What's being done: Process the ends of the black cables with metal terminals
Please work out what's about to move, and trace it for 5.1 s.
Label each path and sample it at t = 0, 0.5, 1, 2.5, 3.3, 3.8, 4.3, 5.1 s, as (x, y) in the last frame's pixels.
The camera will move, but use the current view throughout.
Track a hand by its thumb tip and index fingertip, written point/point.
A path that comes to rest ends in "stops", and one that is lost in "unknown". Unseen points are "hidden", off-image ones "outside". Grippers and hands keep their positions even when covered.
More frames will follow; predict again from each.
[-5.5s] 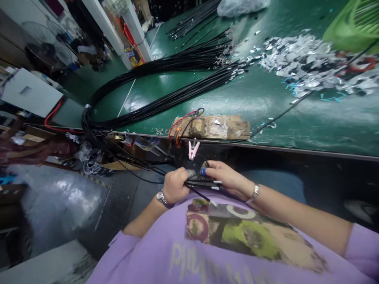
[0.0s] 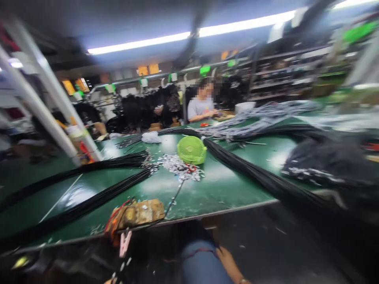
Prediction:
bunch of black cables with metal terminals: hidden outside outside (105, 282) outside outside (98, 271) (105, 262)

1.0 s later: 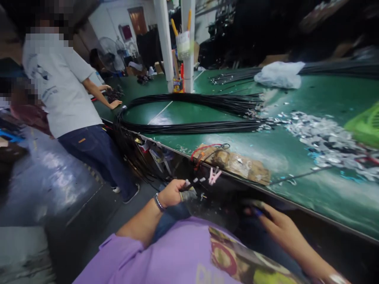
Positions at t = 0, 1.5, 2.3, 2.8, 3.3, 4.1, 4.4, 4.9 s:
bunch of black cables with metal terminals: (184, 188) (190, 182) (188, 184) (190, 186) (186, 173) (191, 171) (192, 171) (188, 182)
left hand: (200, 201)/(194, 199) (204, 192)/(195, 194) (206, 199)/(193, 196) (212, 205)/(196, 199) (200, 183)/(192, 185) (206, 181)/(198, 184) (206, 183)/(196, 185) (202, 195)/(190, 196)

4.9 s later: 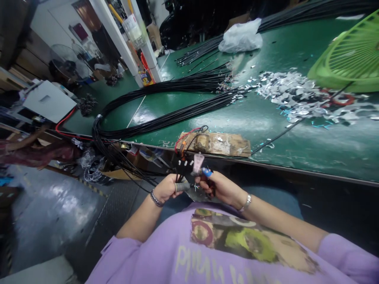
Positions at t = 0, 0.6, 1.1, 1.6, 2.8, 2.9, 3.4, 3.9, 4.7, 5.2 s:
bunch of black cables with metal terminals: (178, 177) (183, 193) (184, 185) (177, 184) (178, 186) (172, 183) (162, 183) (176, 186) (178, 187) (183, 193)
left hand: (193, 186)/(185, 189) (196, 198)/(192, 202) (196, 187)/(192, 193) (188, 185)/(185, 189) (191, 185)/(188, 189) (189, 183)/(183, 190) (176, 188)/(173, 191) (190, 188)/(185, 194) (192, 190)/(185, 195) (193, 197)/(191, 200)
right hand: (201, 169)/(197, 182) (194, 193)/(197, 191) (203, 177)/(202, 189) (198, 189)/(191, 187) (197, 188)/(196, 195) (195, 189)/(193, 196) (189, 189)/(186, 189) (195, 184)/(196, 181) (197, 187)/(200, 188) (198, 193)/(201, 190)

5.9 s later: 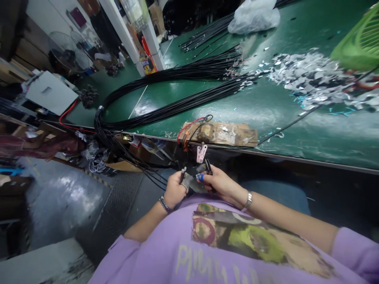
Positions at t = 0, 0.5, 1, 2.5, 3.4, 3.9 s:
bunch of black cables with metal terminals: (182, 177) (179, 175) (191, 185) (192, 189) (173, 171) (175, 172)
left hand: (194, 178)/(189, 182) (194, 181)/(187, 188) (189, 183)/(190, 181) (192, 185)/(193, 182) (188, 168)/(184, 177) (192, 171)/(186, 180)
right hand: (197, 177)/(200, 173) (195, 177)/(196, 170) (200, 184)/(203, 180) (199, 179)/(204, 178) (200, 174)/(200, 177) (199, 174)/(201, 181)

